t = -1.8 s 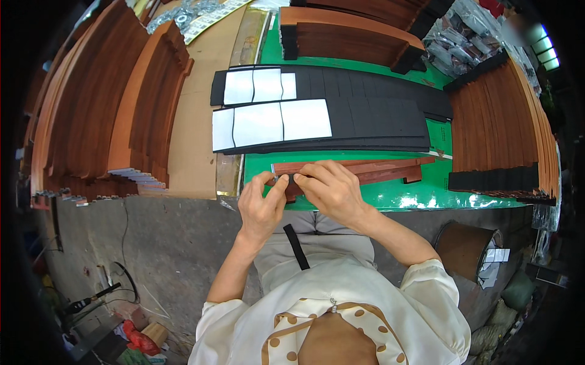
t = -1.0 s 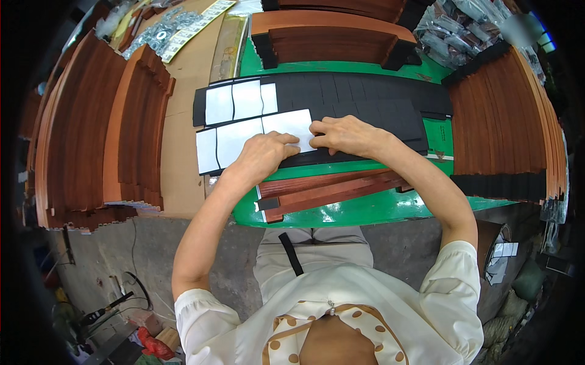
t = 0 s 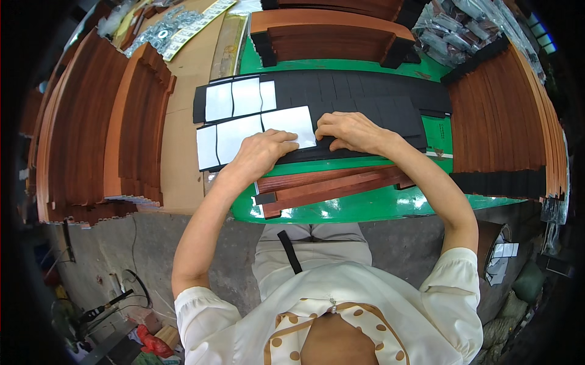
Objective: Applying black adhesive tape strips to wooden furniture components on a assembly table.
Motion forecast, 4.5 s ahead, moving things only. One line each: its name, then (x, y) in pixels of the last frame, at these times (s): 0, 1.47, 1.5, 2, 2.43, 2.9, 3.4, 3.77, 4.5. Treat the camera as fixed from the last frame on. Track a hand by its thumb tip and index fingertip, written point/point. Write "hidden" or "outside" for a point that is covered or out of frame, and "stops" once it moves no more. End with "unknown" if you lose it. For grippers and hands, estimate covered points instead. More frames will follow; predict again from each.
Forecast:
black adhesive tape strip: hidden (324, 138) (324, 138) (327, 141) (329, 136) (386, 108) (435, 169) (430, 205) (417, 211)
left hand: (282, 152)/(295, 145) (282, 155)/(296, 144) (282, 154)/(296, 143) (281, 154)/(296, 143) (280, 153)/(296, 142) (280, 155)/(294, 140) (377, 189)/(388, 172) (416, 214)/(428, 207) (403, 219)/(412, 212)
right hand: (332, 150)/(318, 137) (332, 147)/(320, 133) (333, 147)/(320, 133) (330, 149)/(323, 136) (330, 143)/(319, 128) (395, 114)/(391, 107) (446, 169)/(441, 168) (438, 200)/(430, 202) (430, 210)/(430, 194)

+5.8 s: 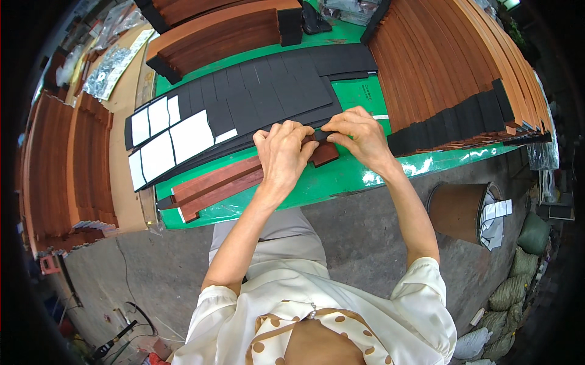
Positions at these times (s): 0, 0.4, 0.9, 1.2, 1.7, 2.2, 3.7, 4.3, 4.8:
reddish-brown notched wooden board: (249, 171) (249, 170) (250, 171) (250, 170) (251, 171) (252, 170) (236, 168) (226, 169) (198, 187)
left hand: (314, 145)/(309, 134) (313, 145)/(308, 133) (314, 144)/(311, 133) (314, 144)/(312, 131) (316, 142)/(314, 130) (316, 143)/(315, 130) (174, 211)/(175, 203) (195, 210)/(183, 200) (124, 212)/(109, 203)
right hand: (331, 139)/(328, 129) (330, 138)/(326, 127) (329, 139)/(326, 129) (338, 131)/(335, 113) (339, 129)/(336, 121) (340, 130)/(339, 122) (359, 127)/(355, 122) (355, 130)/(352, 122) (269, 142)/(260, 143)

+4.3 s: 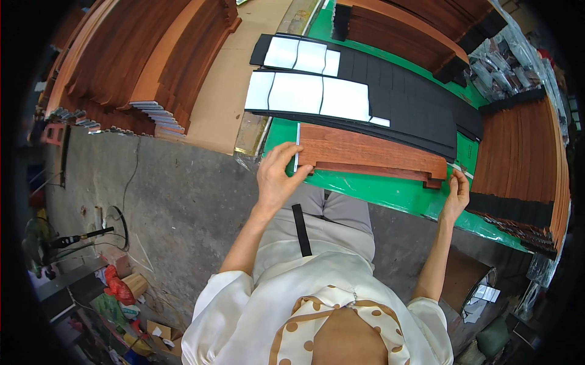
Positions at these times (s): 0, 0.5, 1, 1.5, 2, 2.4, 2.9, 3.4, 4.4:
reddish-brown notched wooden board: (375, 152) (362, 155) (369, 154) (379, 146) stops
orange-brown notched wooden board: hidden (168, 43) (183, 29) (180, 31) (382, 134) (382, 156) (399, 157) stops
black adhesive tape strip: hidden hidden hidden hidden hidden hidden hidden (371, 125) (369, 163)
left hand: (305, 167)/(299, 151) (229, 126)/(218, 106) (177, 55)/(165, 39) (177, 56)/(161, 38) (326, 158)/(330, 126) (358, 170)/(354, 147) (340, 122)/(353, 119) (337, 122)/(352, 126) (355, 165)/(361, 154)
right hand: (453, 177)/(453, 169) (415, 153)/(410, 150) (410, 171)/(406, 166) unknown

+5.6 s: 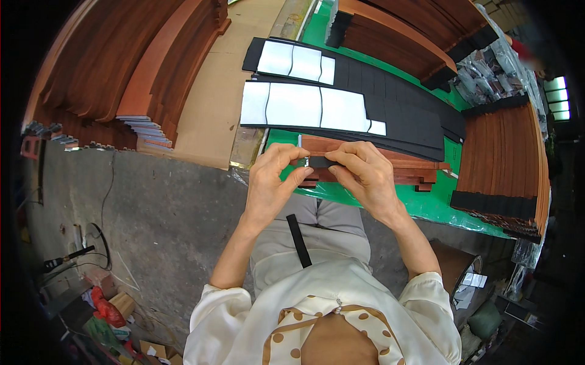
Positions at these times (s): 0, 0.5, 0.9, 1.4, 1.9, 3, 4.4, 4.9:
orange-brown notched wooden board: (397, 165) (397, 165) (371, 162) (371, 161) (373, 161) (376, 162) hidden (386, 164)
black adhesive tape strip: (320, 162) (445, 154) (442, 166) (436, 164) (435, 164) (435, 164) (436, 162) (440, 163)
left hand: (308, 171)/(303, 154) (337, 180)/(348, 167) (425, 173)/(430, 161) stops
right hand: (335, 169)/(332, 155) (442, 162)/(446, 152) (444, 173)/(447, 164) (441, 170)/(443, 163) stops

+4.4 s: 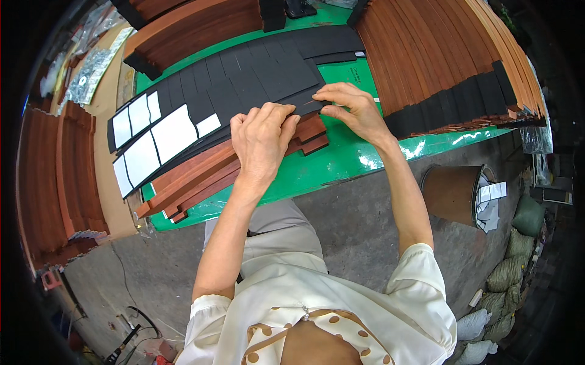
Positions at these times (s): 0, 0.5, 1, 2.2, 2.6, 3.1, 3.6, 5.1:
orange-brown notched wooden board: hidden (227, 158) (227, 160) (216, 164) (148, 193) stops
black adhesive tape strip: (308, 108) (308, 107) (307, 108) (320, 107) (302, 110) stops
black adhesive tape strip: hidden hidden hidden hidden hidden (167, 86) (171, 78) (170, 197)

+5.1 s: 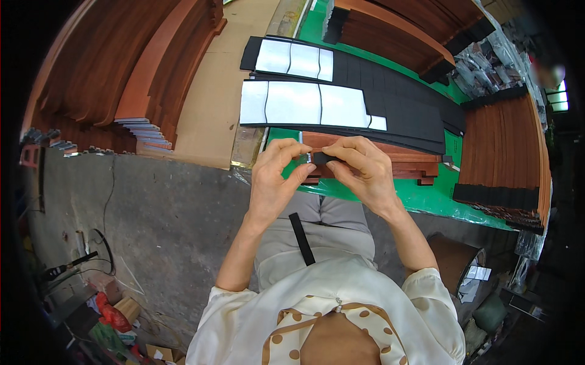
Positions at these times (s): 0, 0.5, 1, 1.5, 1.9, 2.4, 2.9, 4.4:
orange-brown notched wooden board: (397, 159) (397, 159) (397, 159) (397, 159) (391, 162) (379, 156) (385, 155) (385, 155)
orange-brown notched wooden board: hidden hidden hidden hidden (165, 41) (165, 41) (167, 39) (380, 166)
black adhesive tape strip: (321, 158) (321, 159) (319, 159) (307, 158) (304, 159) hidden hidden hidden
left hand: (311, 168)/(305, 150) (312, 168)/(304, 151) (311, 165)/(309, 150) (298, 169)/(307, 158) (289, 154)/(289, 153) (296, 167)/(295, 146) (172, 66)/(153, 53) (345, 128)/(361, 123)
right hand: (333, 166)/(330, 151) (331, 165)/(329, 152) (331, 166)/(330, 151) (343, 173)/(339, 161) (448, 158)/(447, 153) (439, 178)/(441, 170) (447, 177)/(446, 171) (384, 121)/(386, 114)

